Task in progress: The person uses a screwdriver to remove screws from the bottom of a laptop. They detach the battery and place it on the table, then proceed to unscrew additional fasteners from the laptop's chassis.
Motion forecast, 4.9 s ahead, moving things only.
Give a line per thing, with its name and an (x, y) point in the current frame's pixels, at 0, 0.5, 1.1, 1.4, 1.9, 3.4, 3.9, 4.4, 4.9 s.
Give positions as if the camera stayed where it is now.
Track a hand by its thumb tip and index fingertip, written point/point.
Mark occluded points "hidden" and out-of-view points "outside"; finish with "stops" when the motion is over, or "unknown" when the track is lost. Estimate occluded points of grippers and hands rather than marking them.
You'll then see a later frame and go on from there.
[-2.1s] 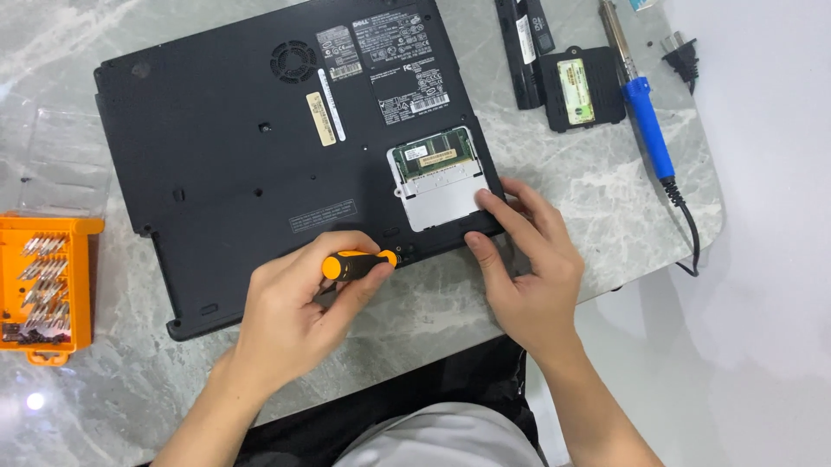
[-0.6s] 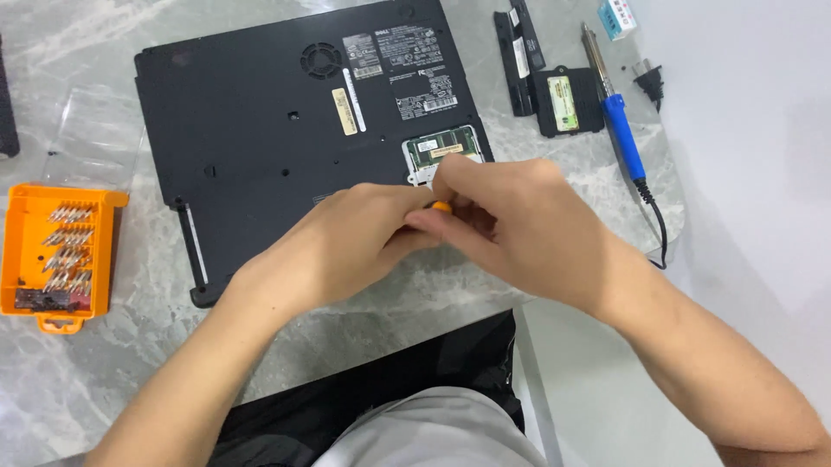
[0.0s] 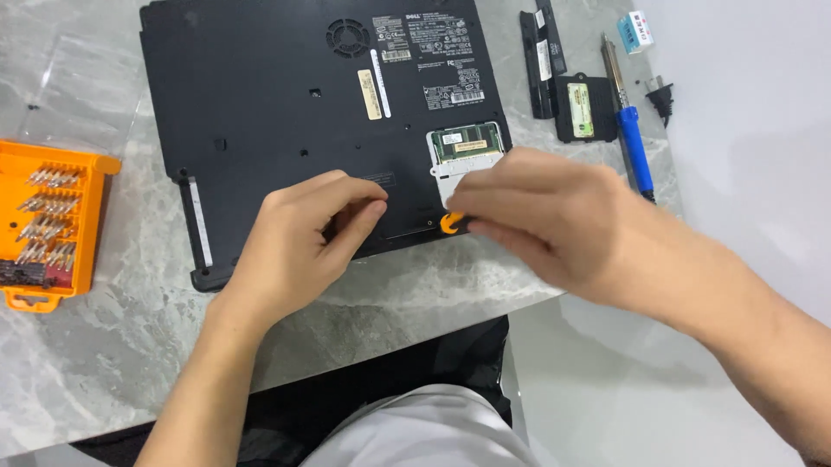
orange and black screwdriver: (454, 221) (455, 217) (452, 219) (450, 223) hidden (481, 194) (476, 195) (487, 213) (465, 190)
left hand: (376, 206)/(386, 207) (374, 207)/(382, 211) (377, 206)/(385, 207) (379, 206)/(386, 209) (379, 206)/(389, 207) (485, 209)/(509, 187) (488, 216)/(499, 197) (489, 233)/(493, 209) (493, 215)/(481, 201)
right hand: (473, 226)/(450, 214) (467, 218)/(452, 206) (450, 238)/(440, 194) (450, 241)/(440, 196) (434, 223)/(484, 207) (477, 224)/(444, 147) (473, 225)/(493, 119) (475, 237)/(506, 112) (469, 219)/(474, 133)

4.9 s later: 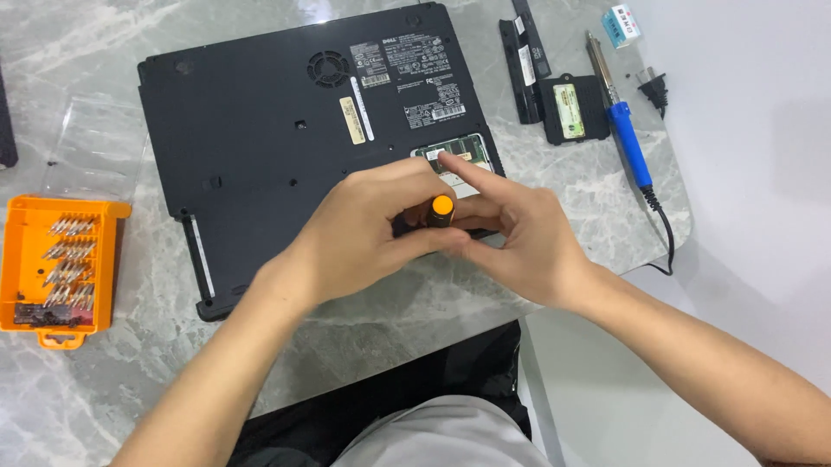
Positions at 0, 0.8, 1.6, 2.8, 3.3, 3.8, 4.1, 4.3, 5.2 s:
orange and black screwdriver: (439, 211) (452, 224) (450, 218) (320, 217) (195, 280) outside outside outside (162, 312)
left hand: (465, 236)/(454, 222) (462, 233)/(479, 219) (460, 237)/(454, 229) (313, 190)/(306, 206) (170, 265)/(183, 268) outside outside outside (187, 297)/(188, 300)
right hand: (449, 238)/(444, 156) (455, 247)/(444, 197) (455, 243)/(453, 145) (413, 264)/(413, 213) (280, 281)/(275, 271) (36, 355)/(38, 345) (51, 333)/(33, 325) (79, 302)/(31, 280) (468, 243)/(512, 171)

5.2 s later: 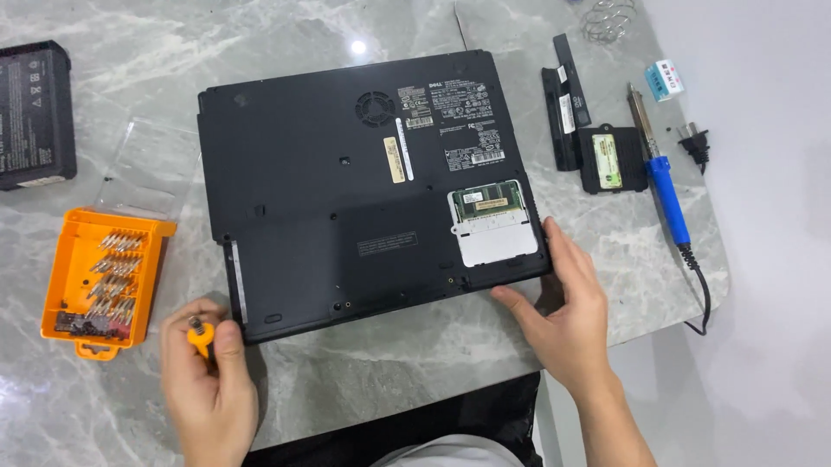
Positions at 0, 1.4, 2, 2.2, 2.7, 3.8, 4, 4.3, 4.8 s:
orange and black screwdriver: (200, 337) (235, 339) (241, 358) (247, 354) (258, 353) (198, 396) (195, 410) (180, 450) (87, 441)
black Dell laptop: (371, 195) (375, 188) (375, 191) (374, 193) (369, 197) (372, 236) (379, 236) (387, 241) (380, 246)
left hand: (226, 324)/(224, 325) (276, 329)/(252, 318) (267, 348)/(241, 313) (279, 345)/(239, 291) (282, 342)/(261, 294) (148, 358)/(207, 312) (135, 369)/(209, 314) (231, 385)/(208, 328) (218, 351)/(177, 305)
right hand: (501, 289)/(551, 221) (492, 292)/(544, 231) (512, 286)/(556, 225) (508, 263)/(554, 219) (530, 232)/(544, 215) (522, 272)/(501, 267) (561, 249)/(507, 267) (582, 284)/(546, 276) (568, 260)/(548, 195)

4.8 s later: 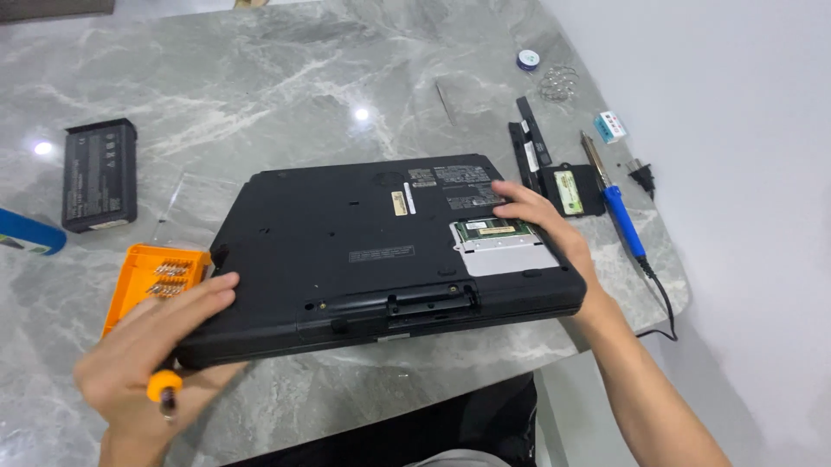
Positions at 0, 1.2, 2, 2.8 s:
orange and black screwdriver: (165, 385) (151, 217) (238, 221) (249, 225)
black Dell laptop: (377, 254) (371, 168) (397, 246) (388, 262)
left hand: (256, 328)/(229, 291) (243, 201)/(181, 230) (283, 214)/(266, 245) (288, 212)/(248, 262)
right hand: (514, 252)/(499, 207) (531, 164)/(525, 115) (480, 157)/(483, 184) (473, 178)/(500, 207)

